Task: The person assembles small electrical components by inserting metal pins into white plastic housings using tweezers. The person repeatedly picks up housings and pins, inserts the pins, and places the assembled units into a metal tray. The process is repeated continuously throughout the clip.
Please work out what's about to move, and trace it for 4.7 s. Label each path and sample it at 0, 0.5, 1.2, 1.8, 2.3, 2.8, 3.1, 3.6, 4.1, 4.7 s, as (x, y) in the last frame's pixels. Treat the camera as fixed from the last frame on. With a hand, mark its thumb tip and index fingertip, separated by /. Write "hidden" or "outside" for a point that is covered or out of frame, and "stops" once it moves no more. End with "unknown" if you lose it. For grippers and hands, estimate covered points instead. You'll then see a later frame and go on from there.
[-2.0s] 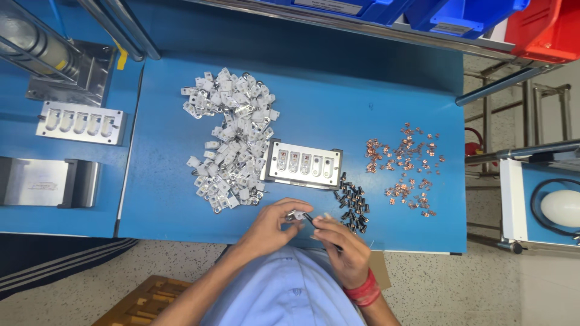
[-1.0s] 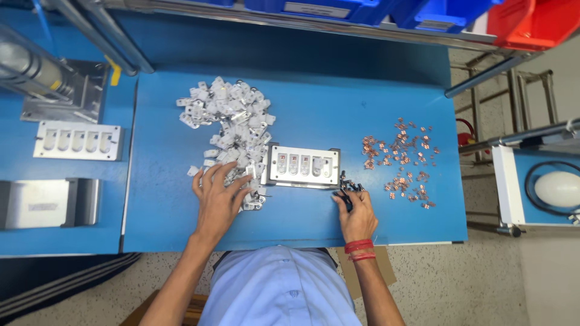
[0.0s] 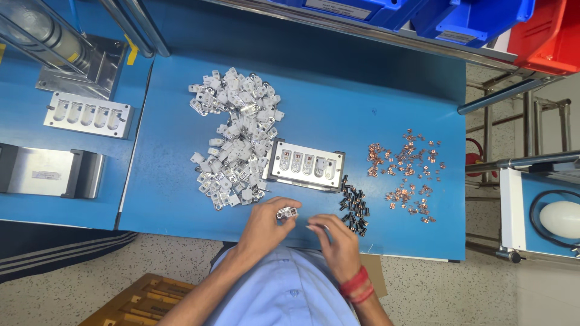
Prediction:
black tweezers: (320, 228) (320, 229) (351, 169) (362, 181) (372, 190) (340, 184) (330, 201) (349, 224) (406, 236) (374, 230)
five-slot metal tray: (307, 164) (307, 164) (307, 164) (310, 163) (230, 159) (32, 167) outside (21, 170) (44, 166) (44, 166)
five-slot metal tray: (88, 115) (88, 115) (88, 115) (88, 115) (88, 115) (88, 115) (88, 115) (100, 122) (338, 159) (314, 162)
white plastic housing: (320, 167) (320, 167) (322, 165) (324, 165) (193, 166) (52, 167) hidden hidden hidden (56, 167)
white plastic housing: (286, 213) (289, 210) (339, 167) hidden hidden (63, 169) hidden hidden hidden (71, 168)
left hand: (295, 216)/(299, 204) (290, 219)/(298, 201) (328, 158)/(320, 152) (303, 174)/(304, 173) (215, 169)/(222, 160) (18, 174)/(39, 171) (39, 178)/outside (111, 149)/(119, 98) (343, 182)/(370, 141) (283, 196)/(285, 184)
right hand: (312, 228)/(312, 221) (322, 228)/(319, 221) (333, 172)/(344, 160) (322, 174)/(330, 158) (353, 191)/(363, 173) (328, 179)/(332, 173) (318, 195)/(323, 187) (340, 217)/(340, 208) (395, 229)/(396, 221) (343, 227)/(347, 220)

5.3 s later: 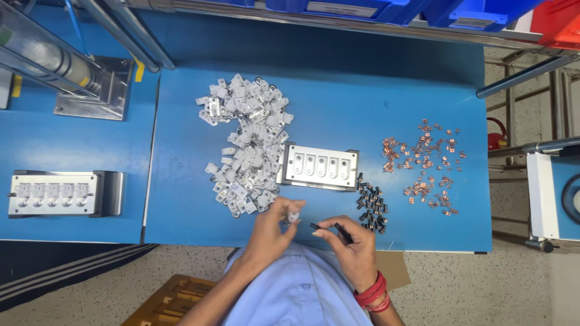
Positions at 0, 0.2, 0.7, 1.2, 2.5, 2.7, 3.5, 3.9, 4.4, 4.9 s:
black tweezers: (343, 233) (329, 224) (342, 246) (367, 225) (341, 220) (332, 223) (313, 234) (321, 235) (332, 236) (364, 225)
white plastic housing: (293, 216) (308, 219) (304, 223) (292, 170) stops
white plastic housing: hidden hidden hidden hidden hidden hidden (272, 221) (291, 224) (303, 218) (306, 164)
left hand: (296, 222)/(292, 210) (304, 235)/(314, 205) (310, 228)/(318, 213) (295, 182)/(292, 169) (251, 218)/(228, 207) (247, 218)/(227, 205) (271, 232)/(270, 214) (295, 229)/(300, 215) (303, 224)/(312, 205) (300, 177)/(294, 154)
right hand: (318, 232)/(321, 223) (309, 229)/(316, 221) (337, 247)/(338, 240) (361, 222)/(359, 212) (341, 210)/(333, 205) (321, 224)/(322, 212) (297, 236)/(295, 229) (314, 233)/(313, 227) (327, 238)/(328, 231) (352, 227)/(348, 218)

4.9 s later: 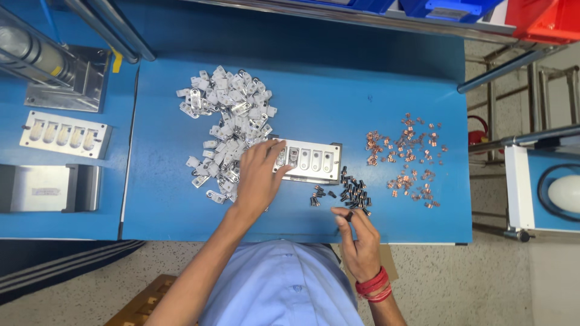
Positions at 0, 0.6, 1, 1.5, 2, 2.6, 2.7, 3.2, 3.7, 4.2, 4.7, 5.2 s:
black tweezers: (350, 216) (315, 213) (300, 220) (321, 239) (327, 241) (322, 231) (327, 230) (351, 223) (342, 210) (324, 226) (314, 214) (313, 230)
white plastic housing: hidden (258, 210) (282, 222) (286, 221) (288, 215) (296, 217) (297, 213) (309, 163) stops
white plastic housing: hidden hidden hidden hidden hidden hidden hidden hidden hidden (265, 208) (289, 221) (288, 216)
left hand: (287, 169)/(281, 145) (260, 217)/(252, 204) (282, 234)/(286, 208) (290, 226)/(295, 210) (293, 222)/(299, 204) (300, 228)/(312, 207) (297, 220)/(310, 203) (305, 168)/(303, 147) (289, 160)/(287, 153) (272, 213)/(266, 206) (291, 227)/(296, 210) (294, 224)/(299, 208)
right hand: (338, 218)/(334, 210) (302, 215)/(305, 206) (287, 227)/(292, 219) (314, 242)/(315, 235) (322, 243)/(326, 237) (317, 232)/(319, 226) (323, 232)/(325, 226) (349, 227)/(354, 220) (326, 210)/(335, 206) (307, 231)/(312, 228) (293, 224)/(300, 216) (307, 234)/(308, 226)

